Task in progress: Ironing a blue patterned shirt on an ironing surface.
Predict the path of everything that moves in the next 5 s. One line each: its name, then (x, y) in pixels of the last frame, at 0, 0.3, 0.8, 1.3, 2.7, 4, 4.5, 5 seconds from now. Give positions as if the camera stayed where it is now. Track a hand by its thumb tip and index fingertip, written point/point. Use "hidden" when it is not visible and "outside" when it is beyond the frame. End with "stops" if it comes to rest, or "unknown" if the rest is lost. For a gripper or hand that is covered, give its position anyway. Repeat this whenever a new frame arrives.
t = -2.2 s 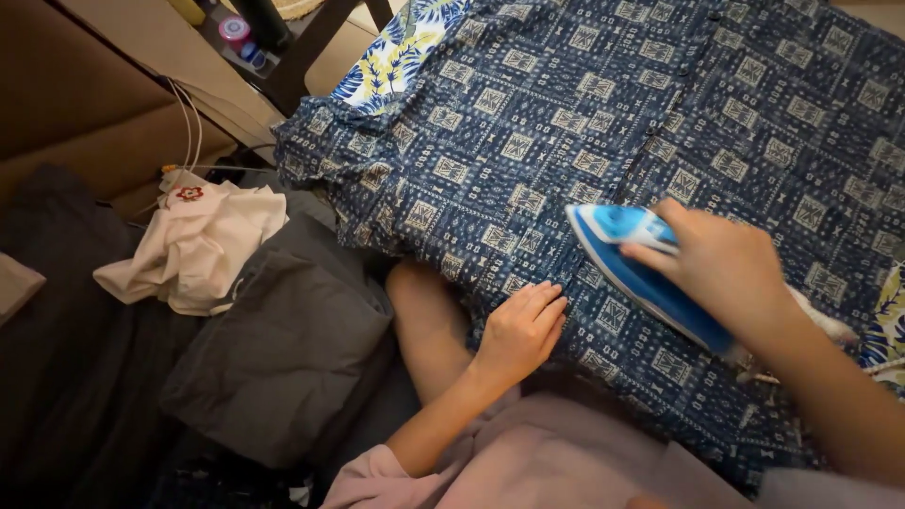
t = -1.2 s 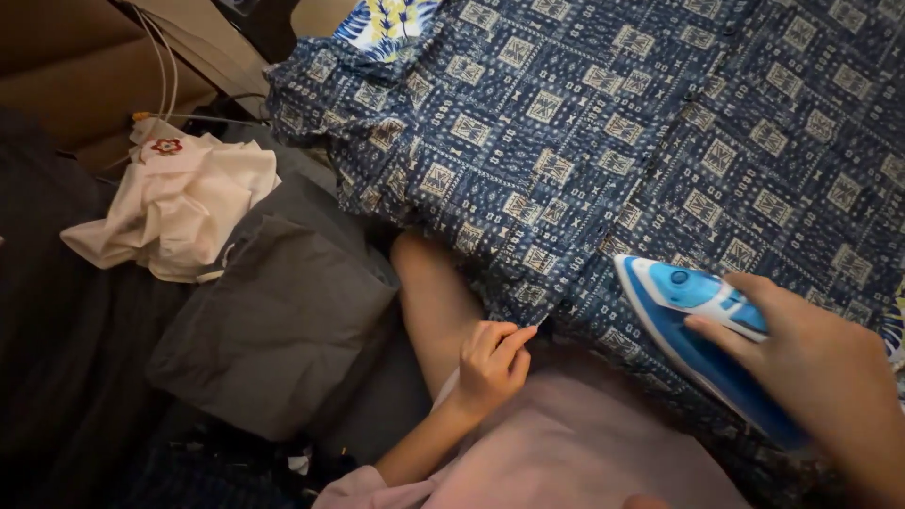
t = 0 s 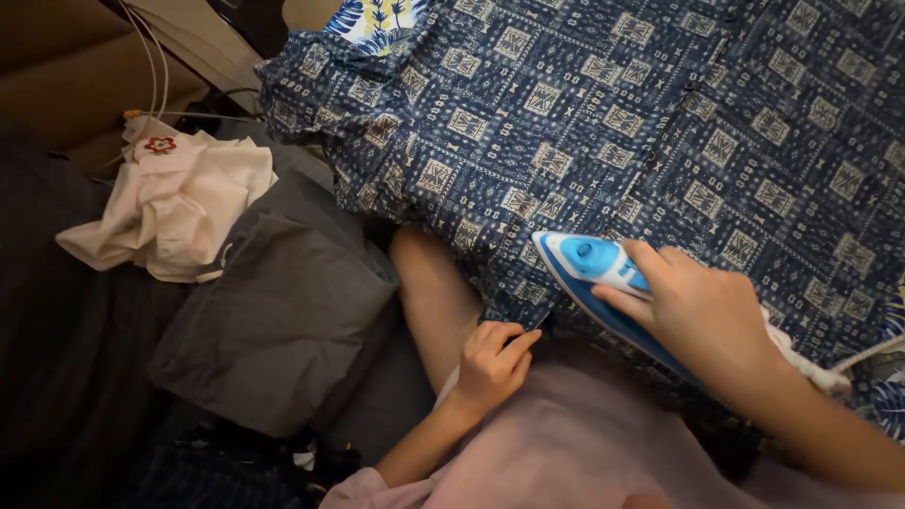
blue and white iron: (633, 300) (657, 307) (801, 242) (802, 230) (780, 178) (728, 133) (721, 141) (722, 141)
blue patterned shirt: (672, 120) (676, 121) (668, 124) (675, 93) (692, 83) (697, 90) (690, 87) (691, 84)
left hand: (525, 347)/(534, 331) (520, 342)/(529, 328) (633, 220)/(627, 208) (613, 142)/(612, 142) (651, 112)/(645, 112) (642, 143)/(636, 142) (634, 140)/(624, 140) (633, 169)/(616, 158)
right hand: (599, 293)/(631, 251) (634, 307)/(661, 260) (777, 206)/(838, 181) (777, 197)/(841, 179) (749, 158)/(793, 117) (687, 108)/(728, 69) (679, 124)/(722, 81) (678, 113)/(728, 80)

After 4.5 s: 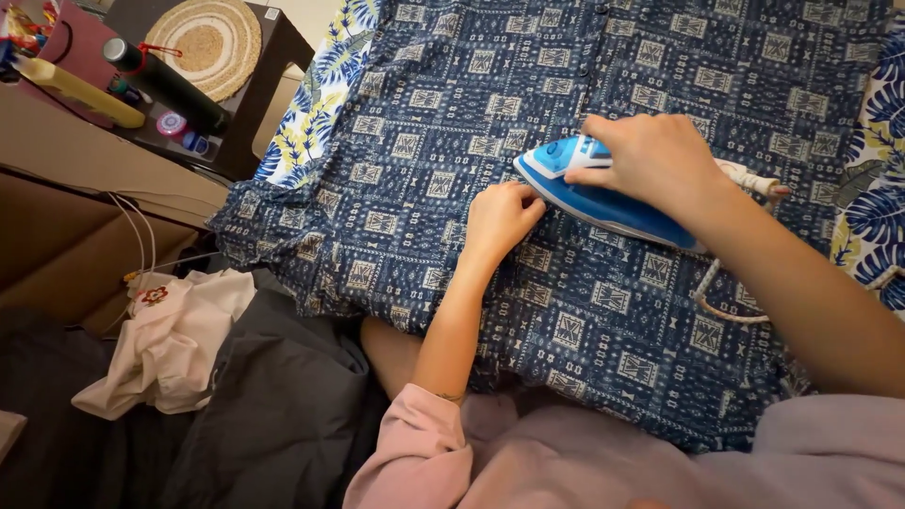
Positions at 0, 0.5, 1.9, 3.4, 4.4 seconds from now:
blue and white iron: (611, 189) (610, 190) (612, 191) (650, 255) (611, 261)
blue patterned shirt: (568, 148) (566, 148) (572, 159) (559, 160) (533, 148)
left hand: (541, 200)/(536, 200) (546, 228)/(530, 220) (542, 250)/(533, 257) (542, 270)/(546, 269) (538, 271)/(538, 270)
right hand: (567, 184)/(596, 136) (562, 175)/(599, 135) (562, 175)/(596, 130) (622, 213)/(644, 178) (597, 207)/(639, 177)

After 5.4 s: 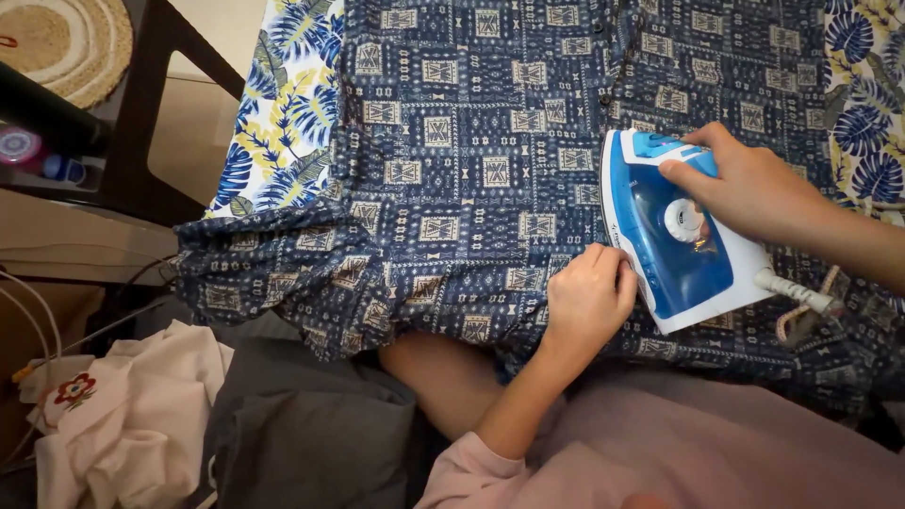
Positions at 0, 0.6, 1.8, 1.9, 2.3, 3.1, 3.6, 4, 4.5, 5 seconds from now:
blue and white iron: (679, 226) (676, 206) (800, 198) (768, 224) (718, 69) (724, 281) (793, 91) (728, 264) (707, 26) (734, 284)
blue patterned shirt: (604, 134) (602, 118) (577, 145) (572, 144) (561, 128) (581, 129) stops
left hand: (627, 263)/(624, 264) (630, 259)/(626, 262) (303, 191)/(294, 191) (311, 149)/(295, 170) (316, 40)/(307, 45) (543, 164)/(529, 122) (587, 270)/(574, 222) (596, 293)/(566, 248) (596, 298)/(565, 255) (617, 299)/(585, 259)
right hand: (666, 171)/(697, 146) (662, 149)/(690, 126) (765, 175)/(812, 135) (738, 229)/(756, 183) (672, 61)/(715, 31) (681, 306)/(689, 262) (764, 50)/outside (694, 293)/(685, 243) outside (694, 321)/(690, 270)

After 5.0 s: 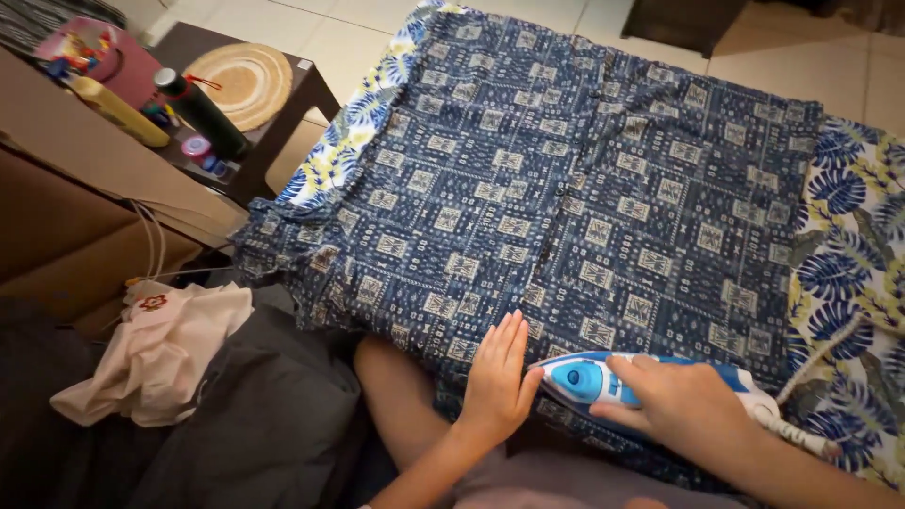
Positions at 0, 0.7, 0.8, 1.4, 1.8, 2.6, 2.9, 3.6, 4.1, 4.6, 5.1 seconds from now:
blue and white iron: (643, 387) (694, 177) (690, 185) (654, 333) (765, 227) (777, 259) stops
left hand: (540, 369)/(521, 323) (537, 388)/(527, 350) (534, 388)/(528, 353) (388, 264)/(358, 245) (505, 274)/(493, 261) (530, 246)/(527, 243) (529, 248)/(525, 243) (533, 246)/(530, 245) stops
right hand: (596, 409)/(609, 363) (660, 151)/(712, 116) (657, 164)/(707, 130) (643, 330)/(661, 282) (821, 241)/(805, 237) (560, 261)/(563, 256) (545, 251)/(551, 250) (543, 244)/(542, 253) (547, 247)/(545, 248) (547, 250)/(550, 249) (549, 250)/(553, 248)

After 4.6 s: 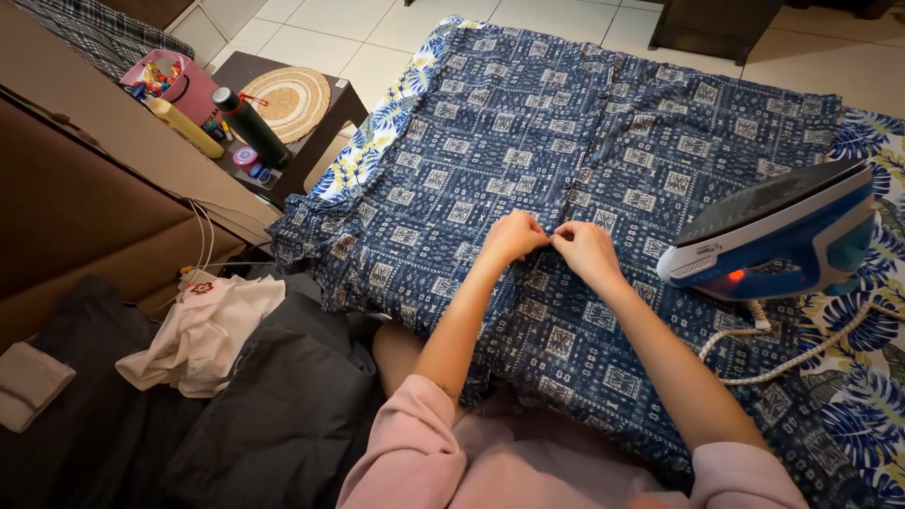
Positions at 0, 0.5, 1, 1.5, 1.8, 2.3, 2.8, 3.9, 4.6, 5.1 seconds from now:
left hand: (545, 240)/(541, 241) (544, 238)/(540, 239) (546, 236)/(540, 242) (544, 238)/(537, 235) (547, 241)/(538, 239) (547, 239)/(538, 238) (536, 226)/(545, 211) (512, 301)/(509, 294) (509, 285)/(506, 282) (512, 285)/(507, 281)
right hand: (554, 238)/(557, 237) (555, 238)/(560, 237) (557, 238)/(561, 239) (553, 233)/(549, 236) (553, 233)/(551, 236) (554, 233)/(554, 233) (567, 218)/(570, 215) (524, 288)/(531, 285) (529, 290)/(533, 294) (524, 286)/(526, 294)

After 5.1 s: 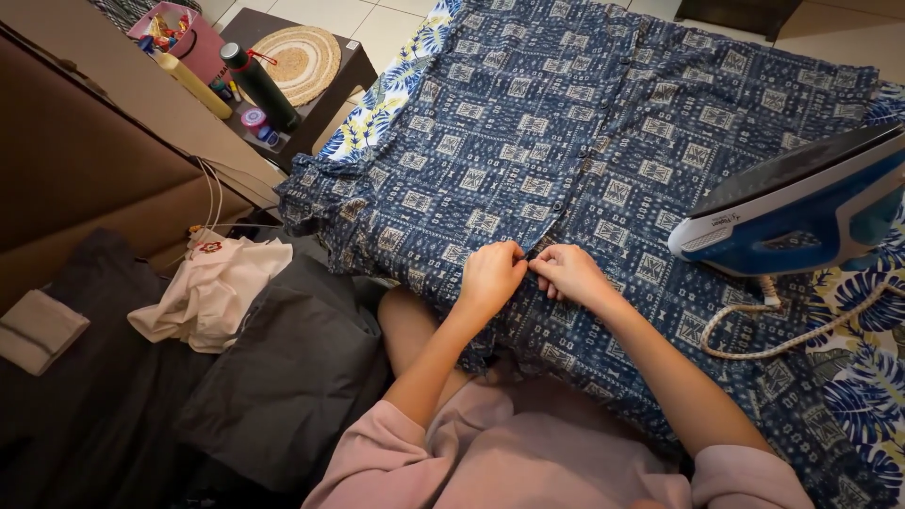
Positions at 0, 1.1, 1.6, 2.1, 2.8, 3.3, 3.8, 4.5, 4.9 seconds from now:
blue and white iron: (797, 208) (797, 208) (797, 208) (797, 208) (797, 208) (797, 208) (721, 164) (505, 104) (494, 117)
left hand: (522, 261)/(517, 257) (528, 261)/(530, 253) (527, 262)/(527, 259) (529, 261)/(527, 260) (510, 322)/(510, 318) (390, 227)/(364, 213) (509, 348)/(503, 317) (427, 255)/(424, 250) (411, 143)/(394, 139)
right hand: (534, 263)/(536, 272) (542, 255)/(539, 243) (539, 264)/(532, 256) (536, 269)/(532, 257) (521, 319)/(533, 274) (763, 290)/(777, 267) (759, 157)/(755, 156) (471, 99)/(498, 72) (452, 98)/(485, 77)

